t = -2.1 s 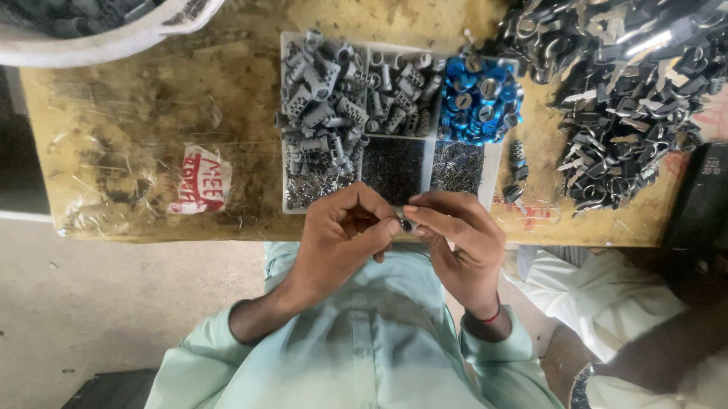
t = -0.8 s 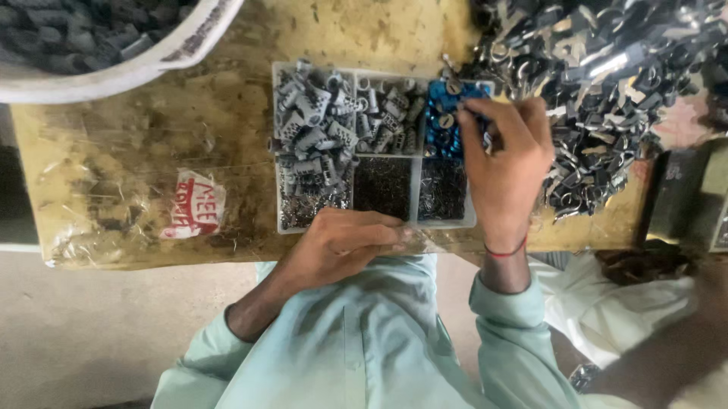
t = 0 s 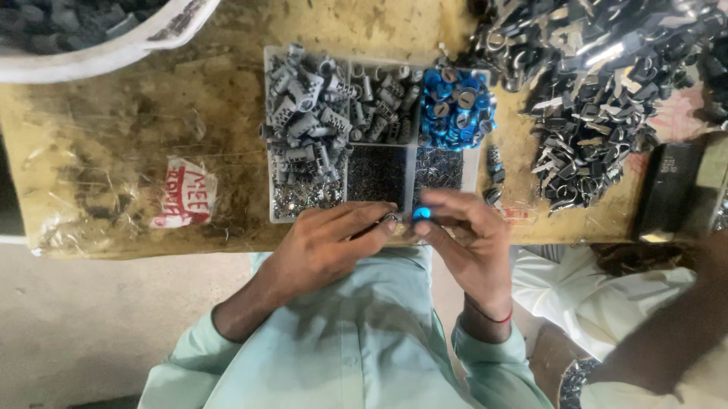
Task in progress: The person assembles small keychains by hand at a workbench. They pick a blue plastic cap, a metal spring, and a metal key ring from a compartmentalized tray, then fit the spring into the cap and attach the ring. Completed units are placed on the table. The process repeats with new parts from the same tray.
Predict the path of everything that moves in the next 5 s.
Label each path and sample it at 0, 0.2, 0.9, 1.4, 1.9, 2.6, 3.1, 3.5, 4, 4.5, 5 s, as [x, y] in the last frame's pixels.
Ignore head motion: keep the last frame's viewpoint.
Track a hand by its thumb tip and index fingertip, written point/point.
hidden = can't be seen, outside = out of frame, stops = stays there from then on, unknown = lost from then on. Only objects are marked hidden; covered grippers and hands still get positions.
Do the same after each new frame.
blue cap: [422, 214] [406, 223] [390, 228] [396, 232] [403, 236] [403, 218] hidden hidden hidden hidden hidden
black keys with lock cylinder: [495, 176] [495, 176] [495, 176] [495, 176] [495, 181] [425, 223] [425, 259] hidden hidden hidden hidden
left hand: [368, 244]/[389, 226] [384, 246]/[389, 234] [365, 254]/[378, 236] [391, 251]/[410, 226] [399, 233]/[414, 217] [383, 234]/[395, 210] [405, 266]/[401, 197] [326, 205]/[330, 191] [329, 200]/[321, 192] [327, 207]/[324, 199] [327, 207]/[321, 199]
right hand: [423, 226]/[430, 196] [417, 233]/[412, 214] [402, 229]/[399, 218] [408, 244]/[425, 225] [488, 206]/[509, 191] [417, 237]/[454, 228] [409, 293]/[408, 238] [528, 160]/[518, 154] [567, 396]/[545, 365] [585, 391]/[555, 406] [579, 393]/[550, 401]

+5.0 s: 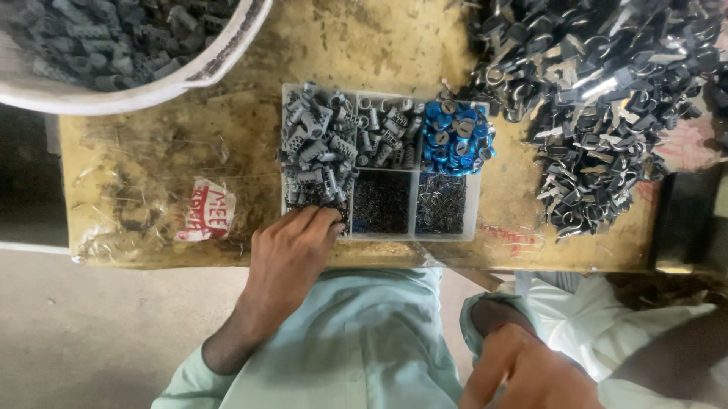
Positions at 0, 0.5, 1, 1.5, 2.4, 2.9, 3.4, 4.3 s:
left hand: [339, 228]/[334, 221] [335, 229]/[333, 213] [336, 231]/[333, 218] [338, 230]/[333, 218] [340, 234]/[342, 217] [378, 238]/[379, 225] [377, 235]/[378, 224] [375, 241]/[376, 228]
right hand: outside outside outside outside [410, 230]/[408, 175] [425, 233]/[425, 180] [421, 228]/[434, 187] [427, 230]/[448, 163]

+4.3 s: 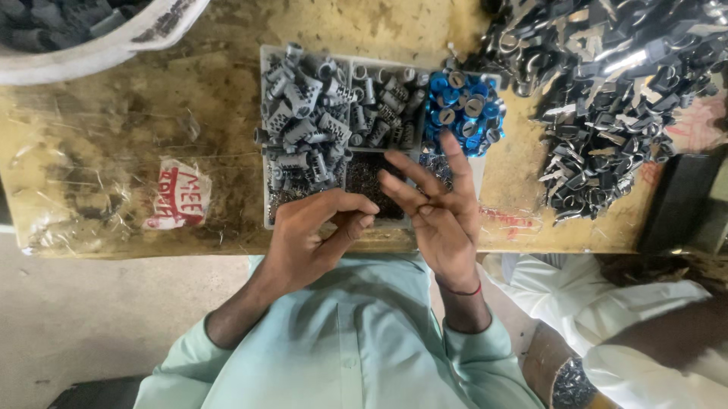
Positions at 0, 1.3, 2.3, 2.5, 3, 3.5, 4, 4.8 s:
small metal lock plate: [373, 216] [366, 226] [365, 209] [369, 217] [392, 210] [389, 213] [384, 220] [383, 225]
tiny metal spring: hidden hidden [378, 180] [384, 190] [399, 206] [393, 209] hidden hidden
left hand: [366, 220]/[368, 206] [357, 227]/[363, 217] [358, 212]/[361, 201] [358, 215]/[364, 207] [381, 218]/[387, 199] [379, 219]/[384, 204] [378, 225]/[380, 212] [376, 231]/[378, 218]
right hand: [423, 207]/[448, 135] [443, 195]/[452, 143] [387, 186]/[383, 172] [392, 191]/[392, 181] [405, 205]/[397, 207] [397, 213]/[394, 209] [406, 214]/[405, 195] [429, 220]/[434, 213]

